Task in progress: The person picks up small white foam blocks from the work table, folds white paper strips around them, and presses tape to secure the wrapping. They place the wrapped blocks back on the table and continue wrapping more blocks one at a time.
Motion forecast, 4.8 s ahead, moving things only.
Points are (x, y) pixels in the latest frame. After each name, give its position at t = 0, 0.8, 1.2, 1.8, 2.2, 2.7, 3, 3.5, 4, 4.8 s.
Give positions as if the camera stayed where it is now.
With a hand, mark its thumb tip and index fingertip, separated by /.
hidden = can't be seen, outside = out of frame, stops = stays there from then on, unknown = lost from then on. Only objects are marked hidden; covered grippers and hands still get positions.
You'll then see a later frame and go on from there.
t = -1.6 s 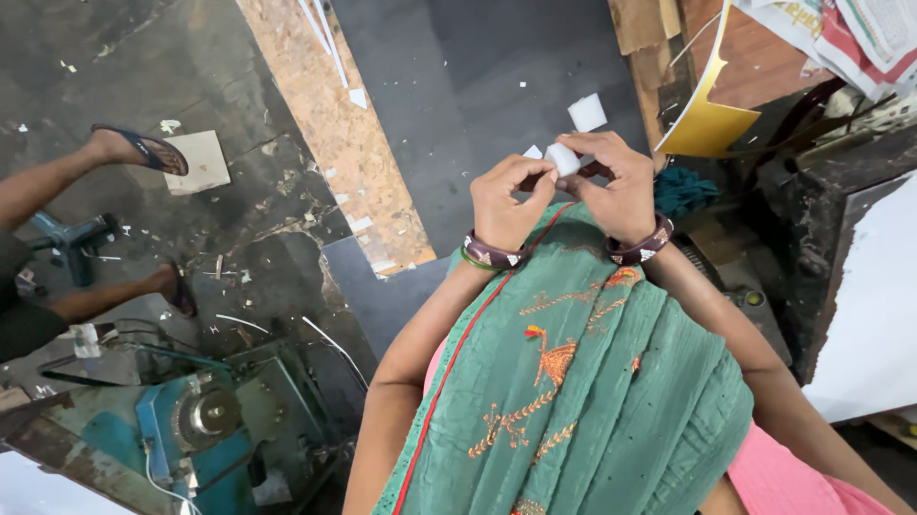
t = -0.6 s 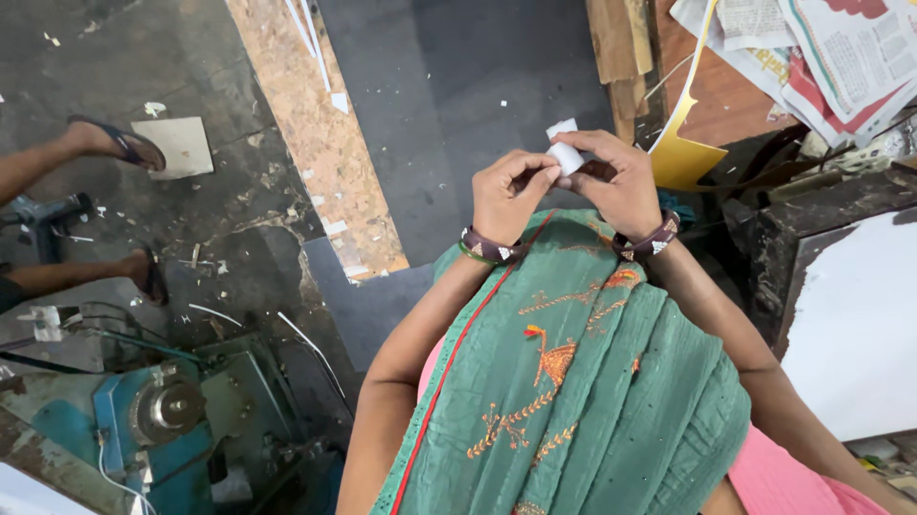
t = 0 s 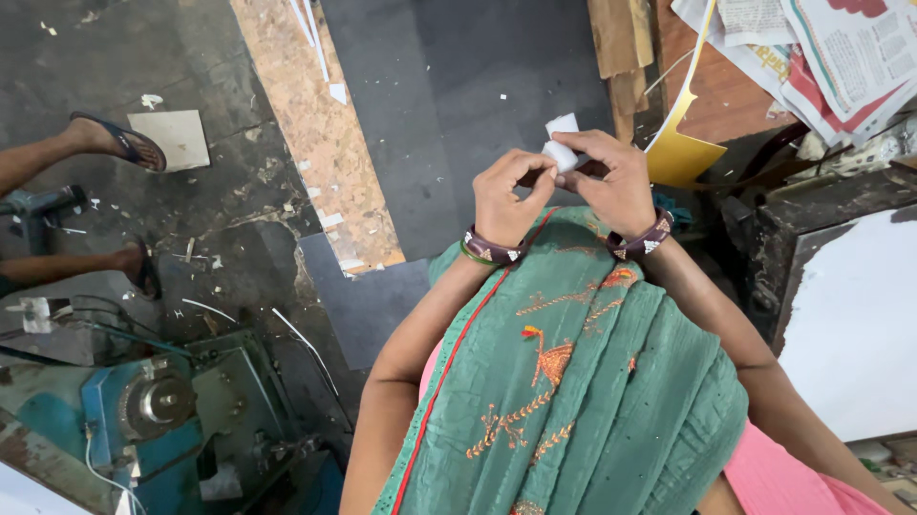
white foam block: (560, 157) (552, 161) (556, 162) (560, 160) (568, 163) (558, 153) (569, 154) (590, 160) (572, 177) (566, 165)
left hand: (547, 171)/(549, 163) (543, 169)/(538, 154) (550, 168)/(545, 156) (555, 173)/(551, 156) (564, 173)/(563, 157) (567, 171)/(564, 145) (573, 174)/(572, 165) (592, 181)/(594, 164) (567, 201)/(569, 179) (566, 182)/(568, 184)
right hand: (562, 177)/(555, 138) (567, 169)/(555, 138) (578, 153)/(564, 137) (562, 159)/(561, 142) (582, 147)/(571, 147) (566, 143)/(559, 135) (572, 157)/(567, 128) (613, 137)/(596, 138) (584, 149)/(573, 146) (563, 162)/(564, 146)

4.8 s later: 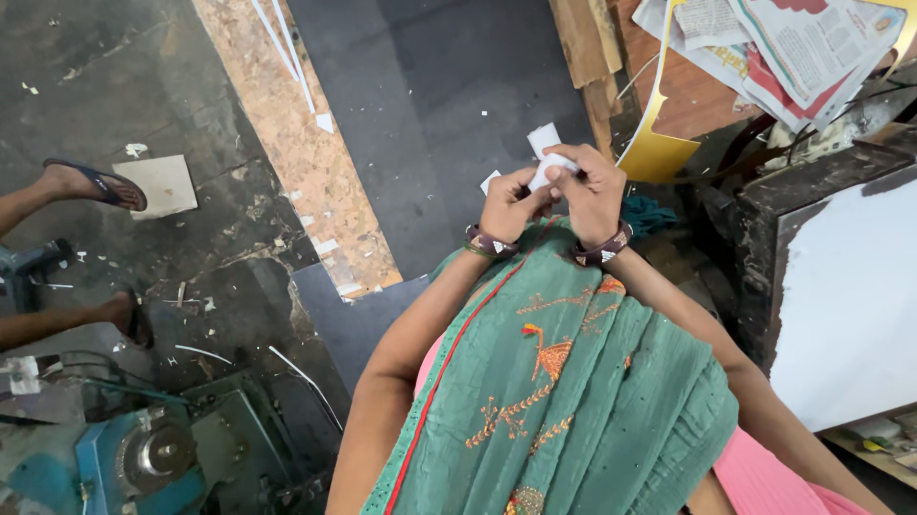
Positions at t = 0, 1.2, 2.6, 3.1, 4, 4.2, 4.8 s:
white foam block: (552, 170) (551, 163) (552, 166) (550, 165) (567, 147) stops
left hand: (553, 186)/(555, 189) (540, 166)/(525, 161) (545, 177)/(543, 173) (542, 174)/(540, 171) (559, 165)/(561, 155) (560, 161)/(562, 152) (558, 156)/(558, 147)
right hand: (548, 167)/(548, 153) (562, 185)/(561, 151) (560, 185)/(556, 162) (560, 188)/(554, 162) (575, 168)/(569, 126) stops

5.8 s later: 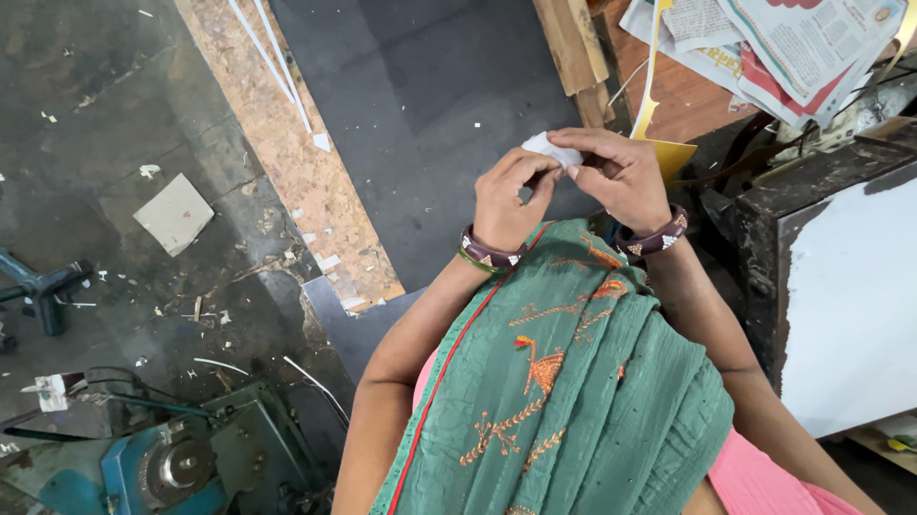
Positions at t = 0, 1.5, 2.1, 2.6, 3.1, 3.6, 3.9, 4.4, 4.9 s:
white foam block: (565, 156) (573, 155) (560, 181) (562, 178) (565, 173) stops
left hand: (555, 172)/(555, 161) (551, 171)/(551, 137) (552, 192)/(550, 170) (546, 174)/(542, 157) (557, 185)/(550, 173) (550, 181)/(549, 171) stops
right hand: (575, 171)/(560, 140) (588, 183)/(584, 144) (573, 188)/(567, 165) (576, 188)/(581, 162) (575, 195)/(582, 164) (572, 191)/(577, 164) stops

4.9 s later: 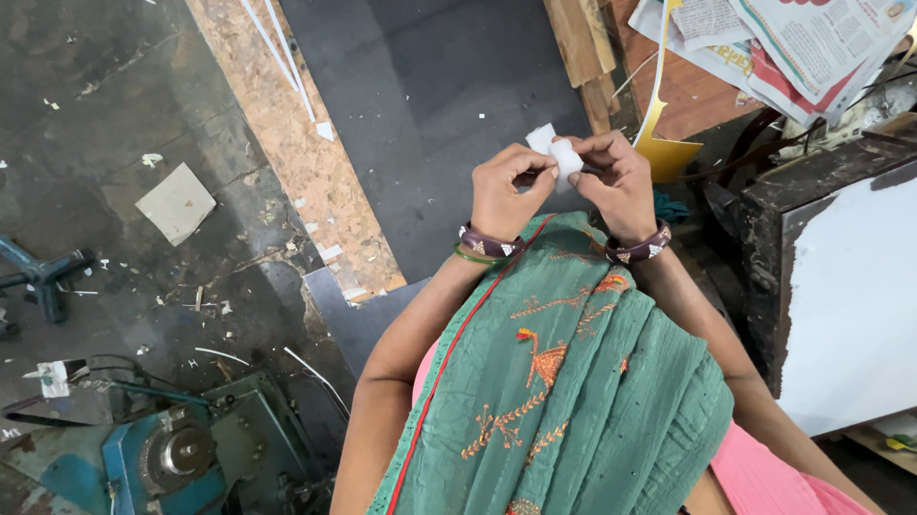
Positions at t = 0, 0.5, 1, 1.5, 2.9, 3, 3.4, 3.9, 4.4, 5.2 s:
white foam block: (566, 159) (568, 160) (565, 161) (566, 165) (563, 168) (562, 168) (564, 166) (571, 157) (573, 163) (620, 126)
left hand: (553, 169)/(554, 161) (556, 171)/(553, 161) (553, 166)/(549, 162) (552, 166)/(552, 160) (546, 165)/(546, 163) (545, 165)/(545, 163) (547, 163)/(548, 161) (554, 163)/(556, 162) (554, 162)/(558, 162) (467, 156)/(474, 156)
right hand: (573, 177)/(578, 151) (577, 175)/(581, 149) (581, 176)/(576, 139) (581, 180)/(565, 142) (581, 182)/(564, 146) (584, 183)/(563, 147) (581, 179)/(564, 145) (584, 172)/(578, 135) (586, 176)/(575, 142) (627, 140)/(638, 96)

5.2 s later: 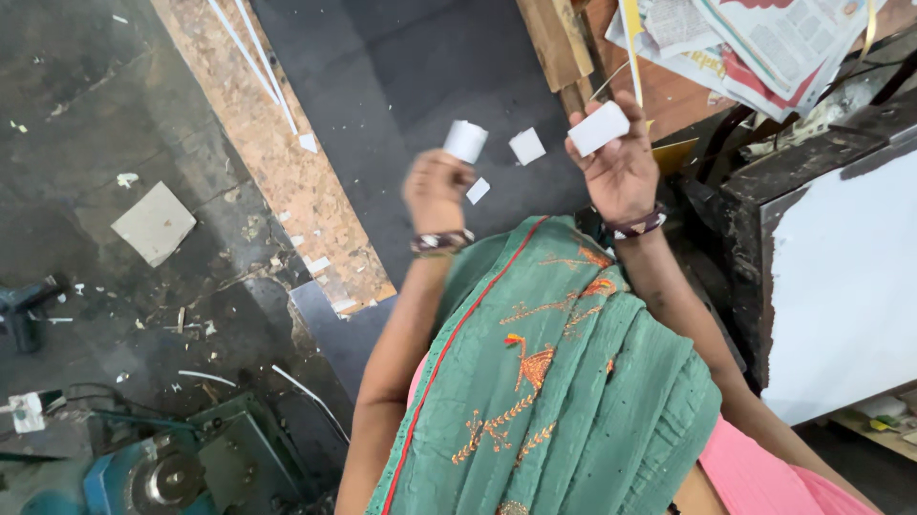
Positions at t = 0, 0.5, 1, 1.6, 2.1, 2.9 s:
white foam block: (598, 129) (562, 150) (598, 160) (675, 115) (667, 102) (689, 69)
white foam block: (527, 146) (527, 146) (528, 145) (656, 87) (655, 70) (664, 45)
white tape backing paper: (464, 140) (293, 132) stops
left hand: (450, 163)/(457, 163) (515, 181)/(500, 134) (530, 161)/(522, 124) (637, 110)/(648, 51) (632, 75)/(664, 35) (658, 102)/(674, 53)
right hand: (606, 142)/(614, 99) (556, 176)/(563, 128) (587, 185)/(603, 141) (647, 131)/(689, 105) (636, 118)/(704, 81) (704, 88)/(748, 61)

